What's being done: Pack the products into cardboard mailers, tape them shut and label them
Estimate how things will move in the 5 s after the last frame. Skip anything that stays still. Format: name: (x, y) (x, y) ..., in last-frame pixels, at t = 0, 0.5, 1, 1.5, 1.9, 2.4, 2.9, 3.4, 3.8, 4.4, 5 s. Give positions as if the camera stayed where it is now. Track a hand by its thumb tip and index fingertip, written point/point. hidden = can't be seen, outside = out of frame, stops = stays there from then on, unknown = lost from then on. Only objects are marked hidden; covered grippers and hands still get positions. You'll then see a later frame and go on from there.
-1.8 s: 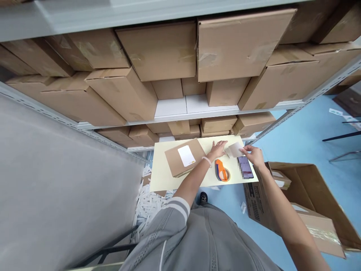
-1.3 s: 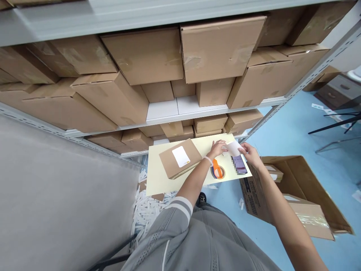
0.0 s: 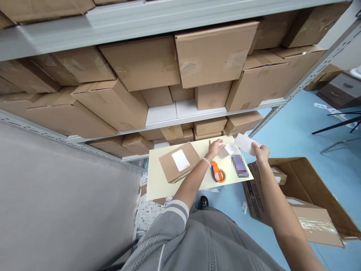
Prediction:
white shipping label: (246, 144) (214, 141) (149, 154) (140, 158) (137, 161) (145, 164) (145, 167) (134, 165) (125, 168) (128, 170) (125, 171)
strip of white labels: (228, 151) (211, 165) stops
left hand: (225, 145)/(224, 143) (201, 145)/(197, 136) (158, 164)/(153, 150) (138, 167)/(145, 164) (130, 171)/(138, 170) (130, 173)/(130, 168) (130, 175)/(126, 167) (124, 181)/(127, 181) (127, 191)/(135, 174) (129, 186)/(133, 182) (127, 186)/(131, 174)
right hand: (252, 143)/(252, 145) (221, 140)/(219, 140) (153, 166)/(146, 149) (147, 170)/(138, 157) (146, 175)/(137, 165) (157, 158)/(161, 155) (157, 161)/(162, 157) (147, 172)/(144, 163) (135, 181)/(130, 166) (135, 180)/(131, 169) (137, 181)/(130, 171)

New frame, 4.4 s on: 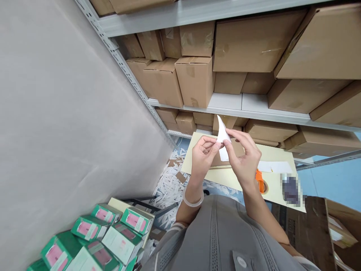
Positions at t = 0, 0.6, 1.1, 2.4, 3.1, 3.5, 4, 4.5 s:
white shipping label: (222, 131) (218, 131) (225, 143) (210, 132) (219, 123) (218, 127) (217, 128) (220, 127)
left hand: (220, 144)/(217, 143) (220, 143)/(220, 136) (218, 140)/(212, 131) (205, 132)/(201, 127) (218, 143)/(214, 131) (221, 145)/(217, 134) (217, 142)/(215, 133) (223, 140)/(221, 139)
right hand: (228, 141)/(226, 131) (224, 143)/(221, 133) (234, 135)/(234, 135) (228, 145)/(224, 147) (237, 129)/(237, 139) (237, 131)/(237, 140) (235, 133)/(236, 141) (236, 134)/(237, 142)

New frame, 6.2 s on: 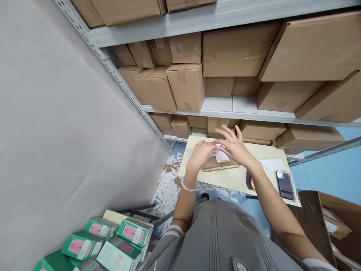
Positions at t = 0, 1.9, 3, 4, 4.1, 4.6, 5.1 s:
white shipping label: (211, 145) (225, 152) (204, 144) (205, 143) (205, 144) (212, 147) (222, 153)
white shipping label: (224, 143) (258, 165) stops
left hand: (216, 152)/(217, 152) (223, 147)/(222, 150) (196, 138)/(200, 138) (198, 137)/(200, 137) (198, 136)/(201, 137) (209, 140)/(201, 132) (226, 152)/(228, 154)
right hand: (219, 147)/(216, 143) (259, 146)/(257, 146) (221, 159)/(220, 159) (220, 160)/(219, 158) (221, 159)/(220, 158) (223, 156)/(223, 157) (226, 155)/(225, 155)

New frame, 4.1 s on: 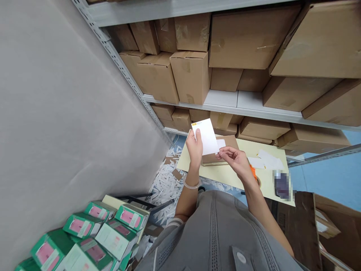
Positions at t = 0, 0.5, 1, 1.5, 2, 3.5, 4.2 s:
white shipping label: (205, 137) (211, 141) (221, 148) (223, 141) (213, 140) (205, 144) (228, 141)
left hand: (198, 129)/(201, 131) (209, 134)/(202, 125) (226, 147)/(227, 148) (212, 138)/(211, 141) (201, 133)/(202, 138) (197, 137)/(198, 140) (229, 151)/(234, 149)
right hand: (220, 153)/(219, 153) (222, 151)/(223, 152) (225, 150)/(224, 150) (228, 149)/(227, 151) (242, 148)/(241, 149) (219, 156)/(215, 151) (235, 151)/(236, 144)

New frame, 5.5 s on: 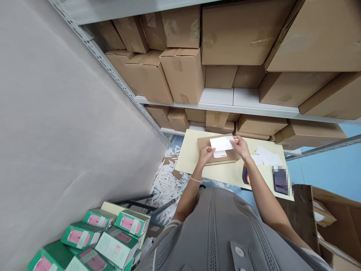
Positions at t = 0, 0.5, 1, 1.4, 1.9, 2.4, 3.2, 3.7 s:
white shipping label: (222, 143) (218, 148) (217, 148) (217, 148) (217, 148) (217, 147) (218, 148) (214, 144)
left hand: (215, 149)/(213, 153) (212, 153)/(211, 155) (210, 152)/(209, 151) (211, 152)/(208, 152) (210, 146)/(206, 141) (218, 153)/(217, 144) (199, 152)/(193, 147) (198, 154)/(199, 150)
right hand: (230, 140)/(232, 141) (226, 146)/(227, 148) (225, 146)/(225, 147) (225, 147)/(226, 144) (224, 142)/(225, 137) (216, 151)/(217, 143) (242, 151)/(245, 147) (237, 157)/(233, 150)

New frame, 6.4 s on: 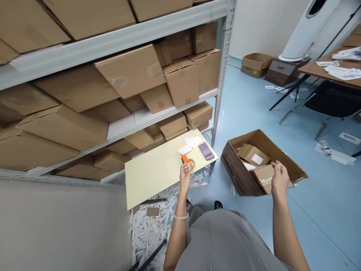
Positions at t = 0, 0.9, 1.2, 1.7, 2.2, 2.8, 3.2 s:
left hand: (190, 166)/(188, 163) (115, 253)/(109, 241) outside outside outside outside outside
right hand: (275, 164)/(272, 160) (178, 175)/(176, 165) (151, 218)/(148, 206) outside outside outside outside

